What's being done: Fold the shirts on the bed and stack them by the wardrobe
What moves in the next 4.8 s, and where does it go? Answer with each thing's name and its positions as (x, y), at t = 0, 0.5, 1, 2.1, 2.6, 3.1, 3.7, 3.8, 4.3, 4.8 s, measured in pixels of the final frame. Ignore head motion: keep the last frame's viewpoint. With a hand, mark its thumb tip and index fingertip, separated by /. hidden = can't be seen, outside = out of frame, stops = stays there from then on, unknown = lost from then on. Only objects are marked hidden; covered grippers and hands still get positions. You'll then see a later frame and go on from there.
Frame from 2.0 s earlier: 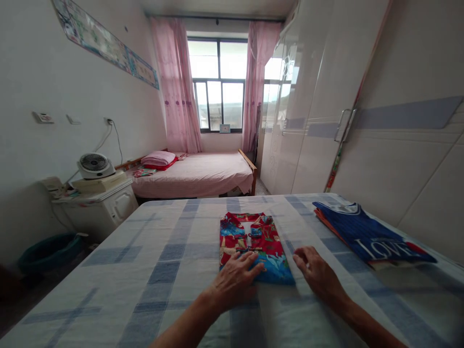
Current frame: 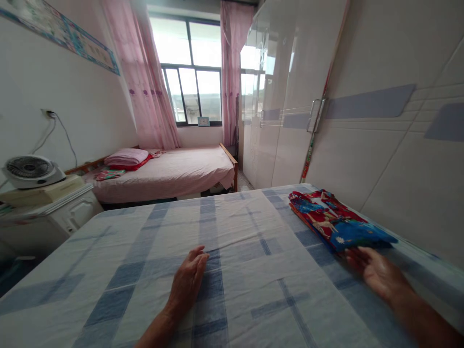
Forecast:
red and blue patterned shirt: (337, 221) (337, 221) (337, 221) hidden hidden hidden (153, 281) (157, 278) (146, 253) (142, 315)
navy lettered jersey: hidden hidden hidden hidden hidden hidden (203, 286) (203, 283) (203, 235) (240, 257)
orange printed shirt: hidden hidden hidden hidden hidden hidden (208, 290) (208, 285) (216, 241) hidden
white shirt with green dots: hidden hidden hidden hidden hidden hidden (180, 248) (180, 245) (219, 227) hidden
dark brown and cream shirt: hidden hidden hidden hidden hidden hidden (196, 240) (196, 237) (226, 248) (232, 252)
left hand: (204, 257)/(211, 257) (211, 265)/(214, 254) (210, 268)/(214, 255) (210, 268)/(214, 254) (210, 269)/(214, 255) (206, 262)/(212, 249) (171, 267)/(174, 262) (171, 268)/(173, 261) (137, 215)/(140, 218) (160, 256)/(166, 250)
right hand: (353, 242)/(354, 244) (250, 248)/(245, 236) (253, 250)/(247, 238) unknown

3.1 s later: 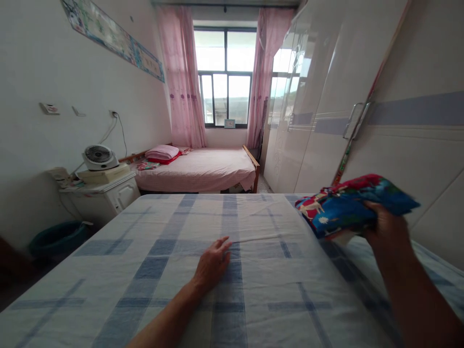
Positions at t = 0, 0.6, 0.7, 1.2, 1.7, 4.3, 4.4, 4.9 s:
red and blue patterned shirt: hidden (187, 255) (190, 254) (191, 227) (186, 274) (134, 277) stops
navy lettered jersey: hidden (222, 274) (222, 271) (228, 227) (259, 256) stops
orange printed shirt: hidden (229, 276) (229, 272) (241, 233) hidden (203, 227) (188, 247) (198, 248)
white shirt with green dots: hidden (208, 234) (208, 231) (246, 220) hidden hidden (247, 235) (246, 246)
dark brown and cream shirt: hidden (227, 227) (227, 225) (259, 233) (264, 238) stops
left hand: (228, 252)/(233, 242) (199, 249)/(201, 245) (200, 249)/(201, 245) (182, 198)/(184, 201) (195, 235)/(200, 232) (175, 200)/(176, 201) (161, 196)/(162, 196) (174, 222)/(175, 225)

